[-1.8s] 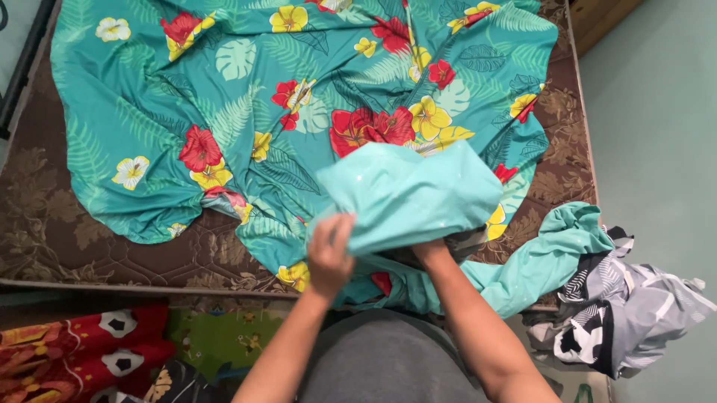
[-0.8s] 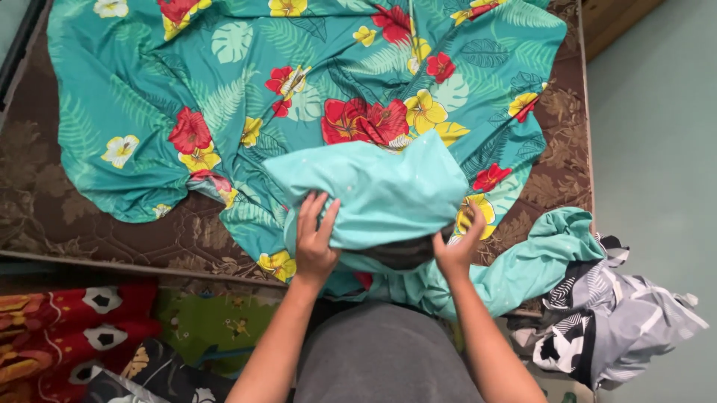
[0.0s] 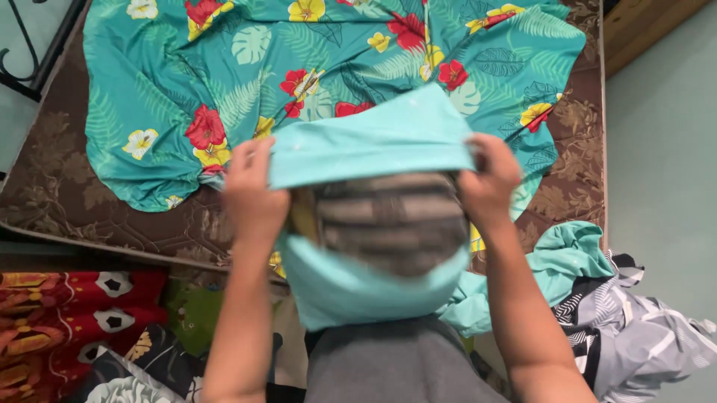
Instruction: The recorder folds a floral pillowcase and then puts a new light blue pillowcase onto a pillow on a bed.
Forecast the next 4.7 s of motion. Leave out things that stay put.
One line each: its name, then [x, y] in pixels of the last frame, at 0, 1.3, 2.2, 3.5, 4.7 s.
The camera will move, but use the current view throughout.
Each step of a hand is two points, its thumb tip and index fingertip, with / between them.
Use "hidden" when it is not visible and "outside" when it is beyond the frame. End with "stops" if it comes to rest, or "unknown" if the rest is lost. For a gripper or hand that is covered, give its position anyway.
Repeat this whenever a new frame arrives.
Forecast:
pillow in light blue pillowcase: [372, 207] [389, 175] [371, 190] [393, 179] [400, 211]
left hand: [269, 182]/[271, 139] [319, 214]/[306, 218] [339, 218]/[331, 211] [409, 158]/[396, 133] [291, 192]/[288, 205]
right hand: [472, 166]/[471, 141] [398, 164]/[407, 164] [391, 226]/[398, 205] [420, 174]/[437, 160] [510, 256]/[516, 272]

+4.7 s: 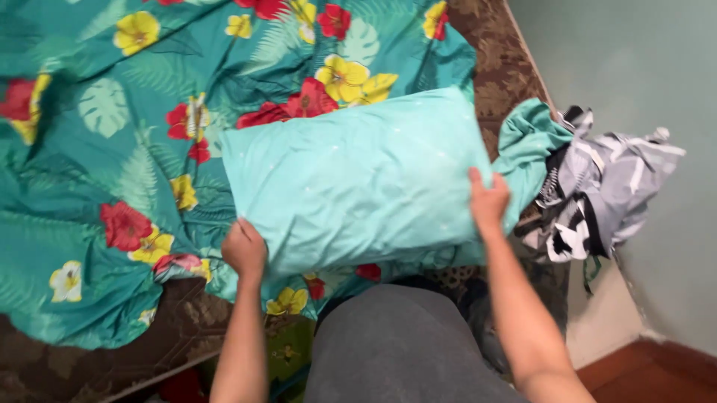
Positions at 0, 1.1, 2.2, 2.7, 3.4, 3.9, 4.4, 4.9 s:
pillow in light blue pillowcase: [356, 181] [352, 196] [350, 193] [361, 192] [353, 178] [349, 172] [361, 189] [369, 198]
left hand: [244, 218]/[248, 230] [352, 209]/[333, 184] [376, 212]/[362, 189] [346, 225]/[319, 209] [360, 168]/[344, 146] [321, 145]/[293, 134] [284, 200]/[260, 214] [254, 238]/[256, 237]
right hand: [473, 171]/[485, 182] [367, 202]/[374, 170] [375, 221]/[369, 192] [403, 188]/[402, 167] [357, 160]/[359, 136] [359, 125]/[371, 100] [431, 139]/[459, 132] [474, 146]/[484, 157]

